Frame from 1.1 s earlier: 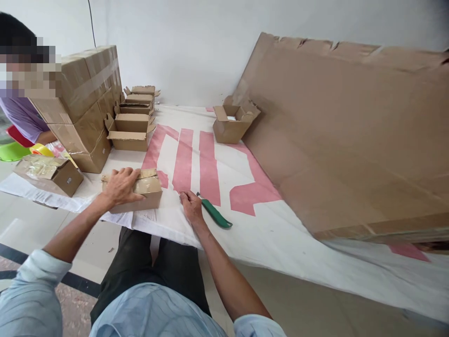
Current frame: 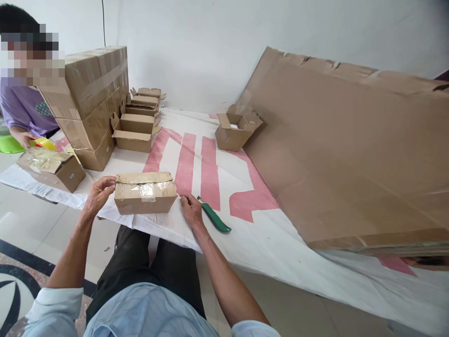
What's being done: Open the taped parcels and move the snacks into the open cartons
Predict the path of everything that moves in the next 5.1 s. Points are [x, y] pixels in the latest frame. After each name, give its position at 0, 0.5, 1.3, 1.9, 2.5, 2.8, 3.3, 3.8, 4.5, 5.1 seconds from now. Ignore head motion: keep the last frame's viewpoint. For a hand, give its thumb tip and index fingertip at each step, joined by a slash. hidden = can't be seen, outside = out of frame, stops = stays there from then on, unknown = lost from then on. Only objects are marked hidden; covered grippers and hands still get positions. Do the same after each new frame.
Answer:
small taped cardboard parcel: [145, 193] [147, 194] [150, 197] [153, 199] [148, 203] [148, 203] [148, 203] [149, 203] [152, 198] [154, 197]
green utility knife: [215, 217] [215, 217] [212, 204] [186, 190] [158, 194] [155, 193] [149, 191] [180, 182] [218, 172] [203, 200]
left hand: [119, 186]/[118, 183] [127, 193]/[125, 184] [129, 203]/[131, 190] [130, 206]/[134, 192] [130, 211]/[135, 196] [130, 210]/[135, 195] [130, 209]/[135, 194] [130, 208]/[135, 194] [128, 203]/[134, 189] [132, 211]/[132, 175]
right hand: [182, 197]/[179, 199] [183, 199]/[180, 200] [211, 207]/[211, 208] [185, 195]/[181, 193] [159, 196]/[146, 192] [158, 194]/[143, 190] [151, 192]/[138, 191] unknown

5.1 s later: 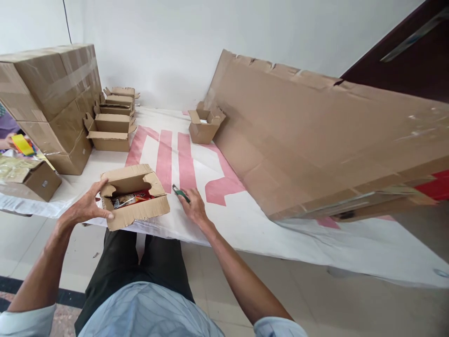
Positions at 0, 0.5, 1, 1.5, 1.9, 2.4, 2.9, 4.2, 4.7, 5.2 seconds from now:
small taped cardboard parcel: [135, 198] [132, 203] [133, 204] [136, 202] [137, 202] [136, 208] [137, 207] [137, 209] [134, 216] [134, 216]
green utility knife: [182, 194] [188, 210] stops
red snack packet: [133, 198] [133, 198] [133, 198] [133, 198] [133, 198] [129, 206] [128, 206] [129, 175] [123, 188] [125, 181]
left hand: [114, 214]/[112, 178] [110, 215]/[111, 182] [110, 194]/[114, 186] [104, 189]/[99, 180] [119, 204]/[107, 187] [120, 212]/[109, 188] [116, 208]/[108, 186] [112, 192]/[103, 174] [112, 172]/[117, 176] [107, 170]/[110, 176]
right hand: [179, 195]/[176, 191] [153, 204]/[158, 185] [151, 196]/[151, 176] [171, 189]/[175, 176] [171, 189]/[163, 187] [145, 211]/[144, 206] [146, 201]/[148, 209] [148, 175]/[153, 179] unknown

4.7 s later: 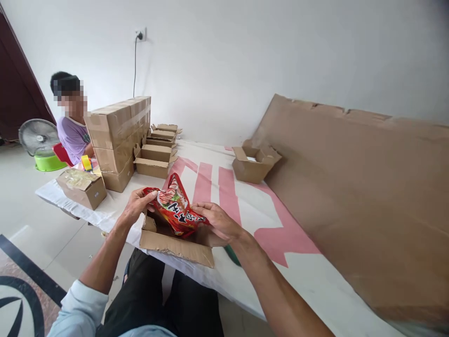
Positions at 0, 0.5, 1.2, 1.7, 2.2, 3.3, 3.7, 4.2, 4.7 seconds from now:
red snack packet: [175, 207] [176, 201] [180, 207] [184, 201] [182, 199] [177, 192] stops
left hand: [159, 191]/[159, 195] [154, 189]/[153, 194] [160, 198]/[159, 204] [162, 200]/[156, 204] [163, 202]/[154, 205] [151, 195]/[146, 199] [151, 192]/[146, 199] [154, 196]/[149, 196] [167, 195]/[161, 197]

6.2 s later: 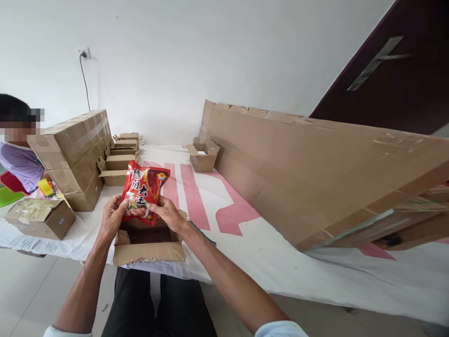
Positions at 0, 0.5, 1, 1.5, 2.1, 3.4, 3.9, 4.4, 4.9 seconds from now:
red snack packet: [144, 192] [142, 177] [142, 190] [144, 187] [145, 170] [125, 185] [128, 180] [128, 179] [127, 175]
left hand: [130, 199]/[128, 200] [135, 190]/[134, 189] [140, 202]/[136, 200] [139, 198]/[137, 197] [139, 188]/[139, 183] [118, 182]/[117, 183] [117, 179]/[119, 177] [123, 186]/[125, 174] [125, 182]/[127, 173]
right hand: [145, 204]/[143, 198] [142, 186]/[142, 182] [144, 198]/[143, 194] [145, 195]/[145, 190] [149, 184]/[146, 175] unknown

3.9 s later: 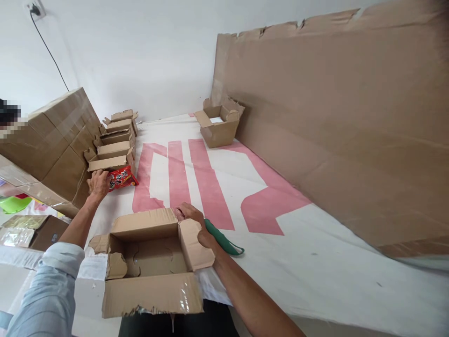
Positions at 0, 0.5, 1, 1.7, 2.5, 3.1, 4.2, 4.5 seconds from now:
small taped cardboard parcel: [151, 261] [151, 261] [151, 261] [151, 261] [148, 247] [112, 183] [115, 177] [115, 177]
red snack packet: [121, 179] [120, 177] [118, 172] [120, 169] [116, 176] hidden hidden hidden
left hand: [109, 178]/[111, 174] [118, 185]/[117, 170] [119, 179]/[120, 167] [117, 178]/[121, 165] [143, 292]/[153, 270] [107, 196]/[111, 193] [102, 254]/[97, 246] [98, 258]/[94, 255]

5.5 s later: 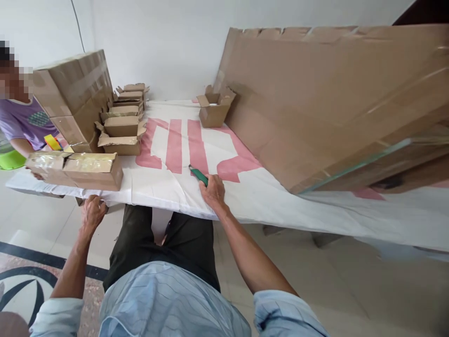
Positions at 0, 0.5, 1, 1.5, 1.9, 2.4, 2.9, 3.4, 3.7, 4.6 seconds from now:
green utility knife: [199, 176] [197, 176] [197, 175] [181, 160] [185, 163] [183, 166] [164, 167] [149, 172] [146, 171] [191, 155]
small taped cardboard parcel: [93, 171] [101, 179] [141, 184] [146, 181] [148, 185] [147, 187] [144, 193] [143, 192] [143, 193] [146, 190]
left hand: [102, 201]/[104, 200] [100, 180]/[95, 162] [132, 175]/[127, 163] [124, 168]/[125, 169] [126, 177]/[126, 175] [132, 180]/[135, 173] [129, 187]/[134, 176] [130, 187]/[135, 175] [130, 187]/[135, 175] [132, 180]/[134, 166]
right hand: [201, 182]/[201, 177] [200, 182]/[200, 179] [199, 181]/[200, 180] [177, 165]/[178, 169] [182, 168]/[184, 168] [180, 171]/[183, 168] [165, 171]/[163, 172] [152, 173]/[153, 176] [150, 172]/[151, 175] [196, 156]/[198, 159]

